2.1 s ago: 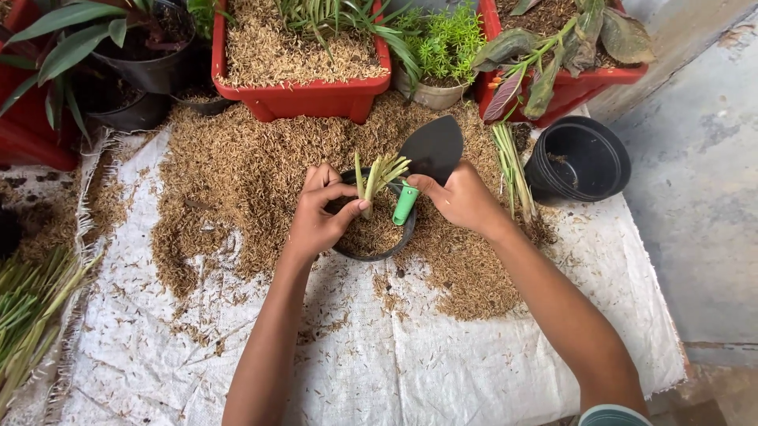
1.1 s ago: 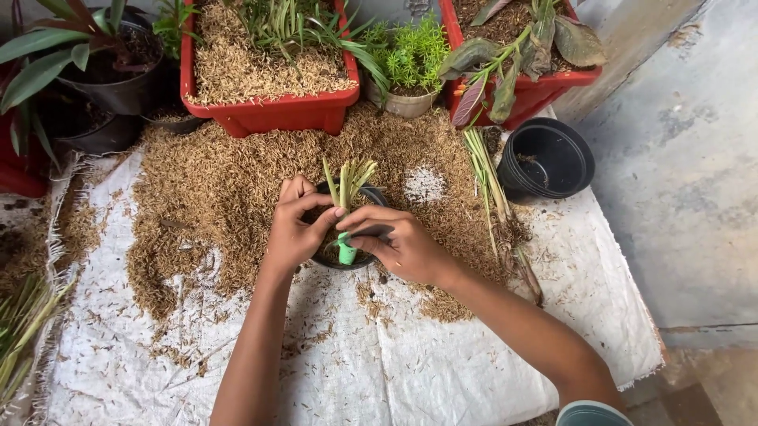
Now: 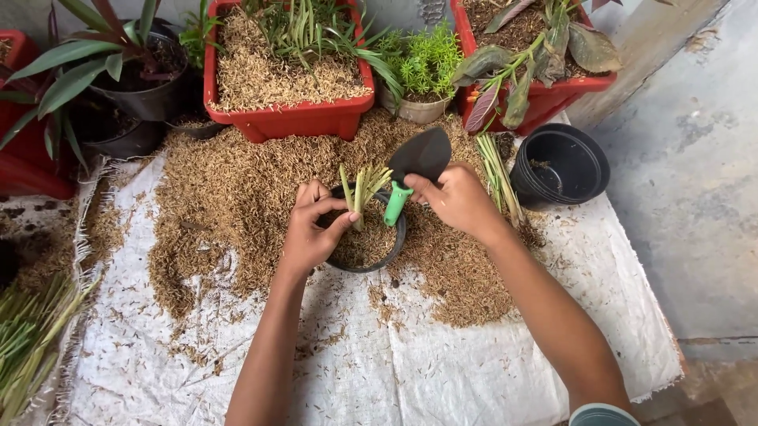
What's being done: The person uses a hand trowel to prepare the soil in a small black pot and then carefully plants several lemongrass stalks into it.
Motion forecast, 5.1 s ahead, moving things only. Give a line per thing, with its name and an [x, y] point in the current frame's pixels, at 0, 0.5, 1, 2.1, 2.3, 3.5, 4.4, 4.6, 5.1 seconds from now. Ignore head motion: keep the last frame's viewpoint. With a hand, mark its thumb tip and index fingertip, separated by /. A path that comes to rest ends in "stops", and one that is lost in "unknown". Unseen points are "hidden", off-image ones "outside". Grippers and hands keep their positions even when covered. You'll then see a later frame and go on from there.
black hand trowel with green handle: [412, 169] [368, 138] [337, 155] [378, 150] [399, 154] [372, 252] [411, 187] [403, 182] [369, 150]
right hand: [408, 177]/[411, 192] [366, 146]/[369, 158] [335, 173]/[336, 179] [387, 167]/[386, 176] [401, 168]/[405, 181] [370, 254]/[361, 261] [402, 201]/[430, 232] [394, 188]/[415, 219] [374, 178]/[374, 188]

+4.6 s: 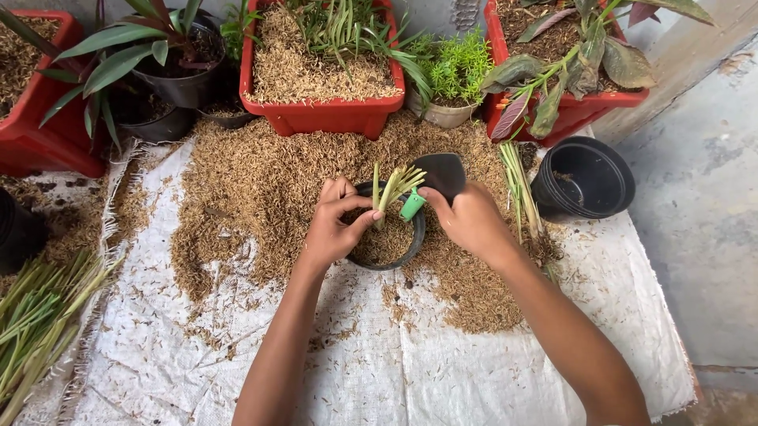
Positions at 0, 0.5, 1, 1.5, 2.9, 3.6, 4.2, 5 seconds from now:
black hand trowel with green handle: [432, 182] [400, 149] [378, 150] [404, 144] [489, 149] [295, 148] [326, 167] [436, 168]
small black pot with soil: [381, 226] [381, 226] [381, 226] [381, 226] [384, 226] [346, 251] [343, 263] [347, 256]
bunch of trimmed lemongrass stalks: [387, 194] [387, 195] [387, 196] [387, 197] [388, 199] [350, 223] [348, 232] [358, 231]
left hand: [381, 212]/[378, 208] [381, 213]/[378, 208] [380, 212]/[376, 209] [382, 217]/[377, 205] [353, 204]/[342, 189] [309, 223]/[317, 229] [309, 230]/[320, 231] [310, 233]/[320, 234]
right hand: [423, 188]/[442, 220] [402, 176]/[402, 187] [364, 171]/[380, 196] [391, 154]/[400, 180] [461, 190]/[472, 160] [329, 146]/[322, 142] [357, 161]/[347, 160] [467, 179]/[459, 170]

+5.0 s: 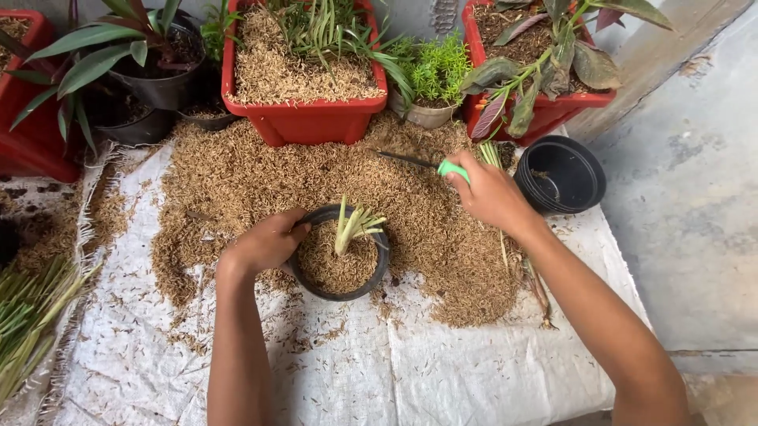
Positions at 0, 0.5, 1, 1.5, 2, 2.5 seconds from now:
black hand trowel with green handle: [426, 164] [407, 253] [423, 186] [456, 172] [489, 189] [459, 196]
small black pot with soil: [339, 252] [312, 253] [359, 242] [363, 225] [368, 230] [374, 223]
bunch of trimmed lemongrass stalks: [351, 226] [296, 216] [372, 217] [372, 199] [377, 203] [380, 195]
left hand: [303, 228]/[313, 230] [280, 225]/[291, 223] [321, 225]/[329, 225] [326, 213]/[327, 198] [328, 221]/[337, 190] [332, 221]/[349, 189]
right hand: [457, 174]/[449, 166] [441, 255]/[435, 253] [451, 198]/[446, 195] [472, 201]/[481, 194] [490, 218]/[494, 217] [461, 210]/[451, 216]

